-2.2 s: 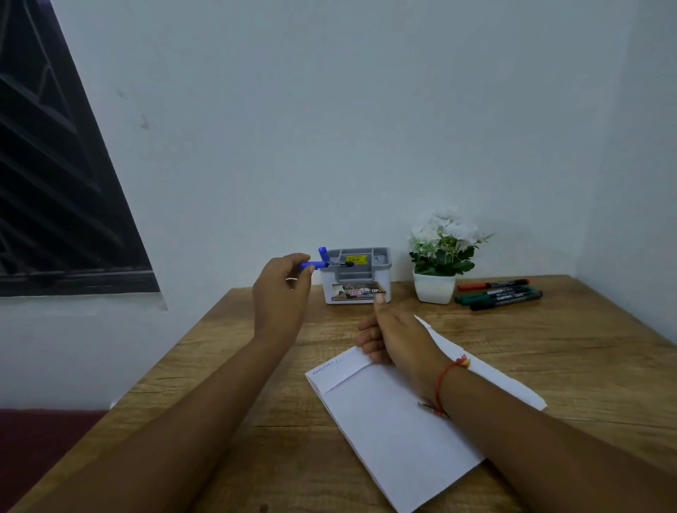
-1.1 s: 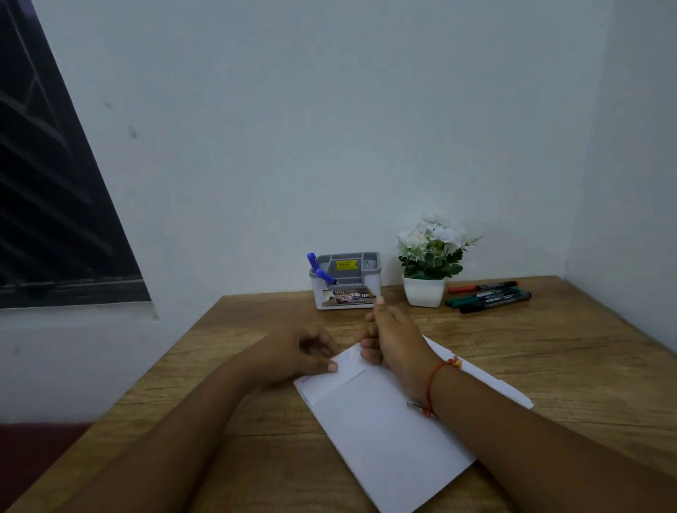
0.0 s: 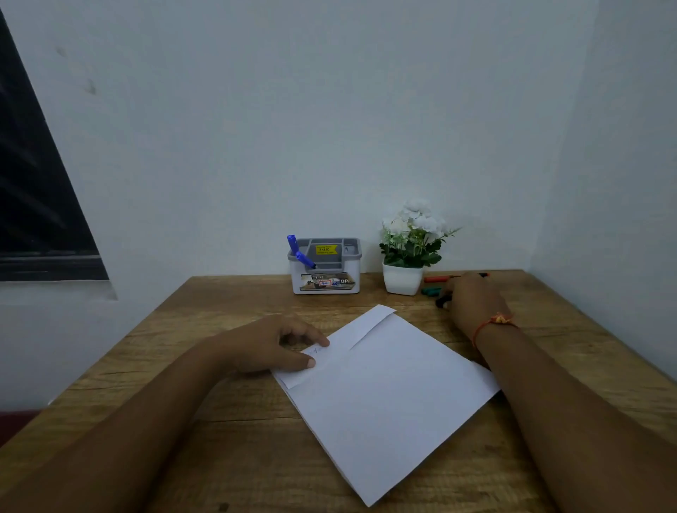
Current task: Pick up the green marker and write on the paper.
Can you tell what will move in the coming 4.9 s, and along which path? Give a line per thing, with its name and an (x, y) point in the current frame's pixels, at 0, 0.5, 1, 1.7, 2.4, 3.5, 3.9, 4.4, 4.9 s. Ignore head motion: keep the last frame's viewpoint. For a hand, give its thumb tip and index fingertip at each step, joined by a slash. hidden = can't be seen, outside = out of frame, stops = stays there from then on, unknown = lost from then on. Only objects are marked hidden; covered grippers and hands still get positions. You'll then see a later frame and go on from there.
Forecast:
black marker: (449, 298) (393, 275) (337, 323) (330, 332) (334, 331) (357, 302) (353, 290) (356, 310) (356, 311)
black marker cap: (442, 301) (379, 273) (323, 320) (306, 324) (292, 327) hidden hidden hidden hidden
left hand: (317, 357)/(332, 342) (315, 357)/(331, 341) (324, 342)/(322, 327) (319, 324)/(319, 336) (297, 331)/(294, 325) (312, 362)/(325, 342) stops
right hand: (445, 299)/(442, 296) (383, 278)/(380, 268) (324, 326)/(334, 326) (319, 332)/(327, 342) (337, 325)/(330, 318) (356, 307)/(340, 289) (341, 290)/(332, 307) (339, 321)/(346, 335) (340, 323)/(347, 335)

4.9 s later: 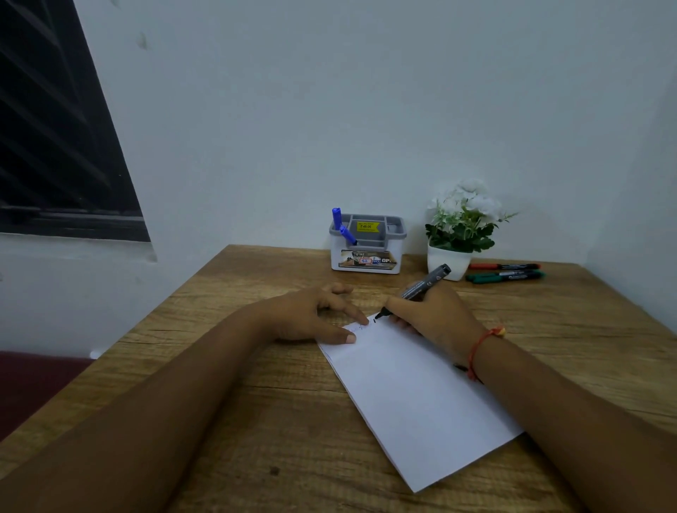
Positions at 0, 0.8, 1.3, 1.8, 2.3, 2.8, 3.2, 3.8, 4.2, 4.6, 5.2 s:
black marker: (416, 290) (416, 289) (421, 286) (421, 287) (423, 285) (428, 284) stops
left hand: (355, 340)/(372, 321) (356, 340)/(372, 322) (357, 339)/(373, 321) (356, 340)/(372, 321) (356, 340)/(372, 322) (356, 340)/(372, 322) (357, 339)/(373, 321) (357, 340)/(373, 322) (357, 340)/(372, 321) (356, 340)/(372, 321) (350, 314)/(347, 285)
right hand: (386, 302)/(392, 315) (388, 300)/(397, 316) (392, 299)/(400, 318) (393, 300)/(401, 317) (397, 296)/(402, 315) (400, 294)/(405, 310) (400, 294)/(406, 310) (400, 293)/(406, 308) (401, 294)/(409, 306) (400, 293)/(410, 309) (395, 277)/(405, 288)

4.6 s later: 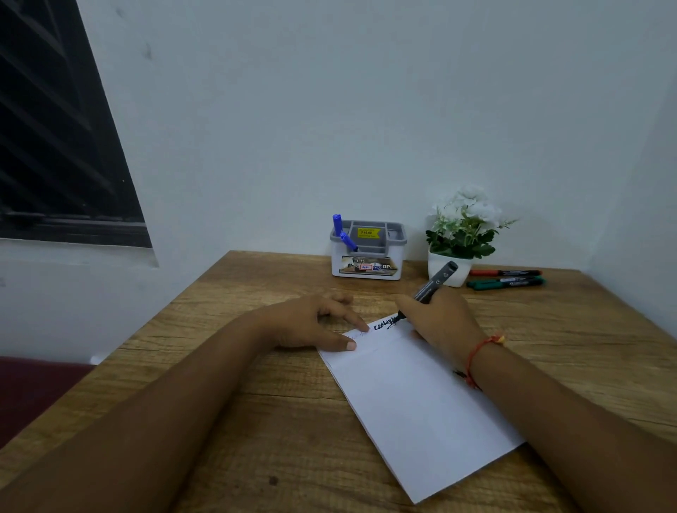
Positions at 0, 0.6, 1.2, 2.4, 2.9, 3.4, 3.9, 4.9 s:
black marker: (428, 289) (431, 286) (406, 288) (402, 278) (400, 263) (388, 217) (397, 230) (397, 230)
black marker cap: hidden (334, 308) (345, 295) (362, 289) (365, 266) (370, 207) (397, 225) (397, 225)
green marker: (509, 283) (509, 283) (509, 283) (509, 283) (509, 283) (509, 283) (509, 283) (483, 295)
green marker cap: (486, 286) (486, 286) (486, 286) (486, 286) (486, 286) (486, 286) (486, 286) (477, 297)
left hand: (356, 346)/(373, 327) (351, 320)/(348, 291) (341, 301)/(351, 289) (355, 291)/(366, 287) (354, 269)/(363, 260) (370, 210)/(370, 198) (389, 218)/(388, 206) (363, 307)/(364, 303)
right hand: (401, 299)/(411, 315) (396, 283)/(406, 294) (402, 274)/(400, 283) (409, 262)/(401, 276) (425, 246)/(406, 267) (433, 265)/(439, 286) (437, 268)/(441, 282) (487, 291)/(480, 284)

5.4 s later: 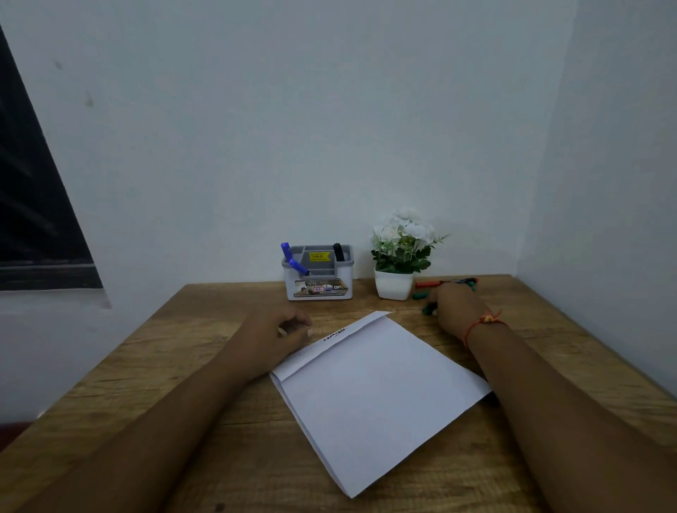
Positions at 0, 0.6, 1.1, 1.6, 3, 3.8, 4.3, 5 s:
green marker: (435, 306) (381, 269) (367, 298) (377, 303) (388, 303) (386, 292) (390, 300) (385, 299)
green marker cap: (427, 310) hidden hidden (342, 323) (302, 329) hidden hidden hidden
left hand: (312, 329)/(314, 325) (332, 358)/(341, 347) (331, 361)/(338, 349) (331, 343)/(325, 321) (300, 325)/(298, 321) (342, 357)/(339, 324) (339, 358)/(349, 342) (340, 356)/(348, 342)
right hand: (427, 312)/(433, 299) (383, 274)/(371, 271) (347, 299)/(344, 296) (346, 307)/(346, 315) (358, 291)/(347, 315) (361, 291)/(353, 310) (361, 317)/(360, 326) (358, 319)/(363, 331)

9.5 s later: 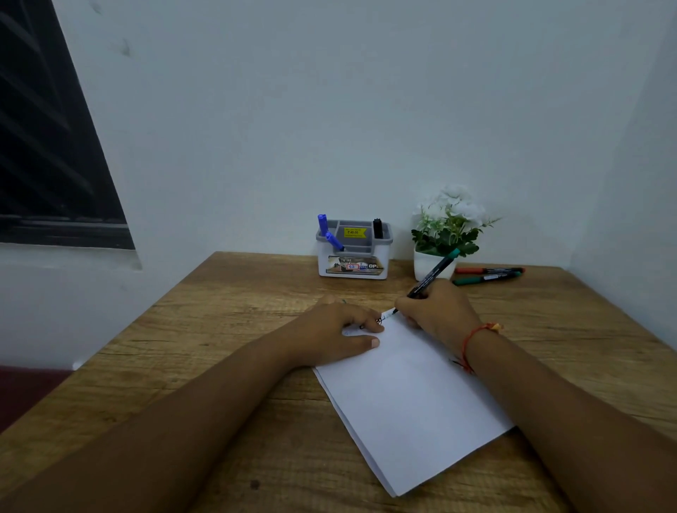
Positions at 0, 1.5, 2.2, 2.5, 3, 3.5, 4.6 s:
green marker: (428, 279) (434, 278) (420, 288) (421, 291) (419, 289) (414, 291) (395, 299)
green marker cap: hidden hidden hidden hidden (338, 306) (350, 307) (361, 309)
left hand: (375, 339)/(384, 326) (377, 339)/(385, 327) (378, 339)/(385, 327) (367, 322)/(372, 311) (337, 306)/(339, 298) (349, 311)/(354, 301) (350, 309)/(355, 311)
right hand: (403, 300)/(408, 317) (403, 301)/(407, 309) (390, 303)/(383, 299) (393, 289)/(391, 297) (386, 286)/(388, 296) (383, 290)/(382, 296) (378, 293)/(385, 303)

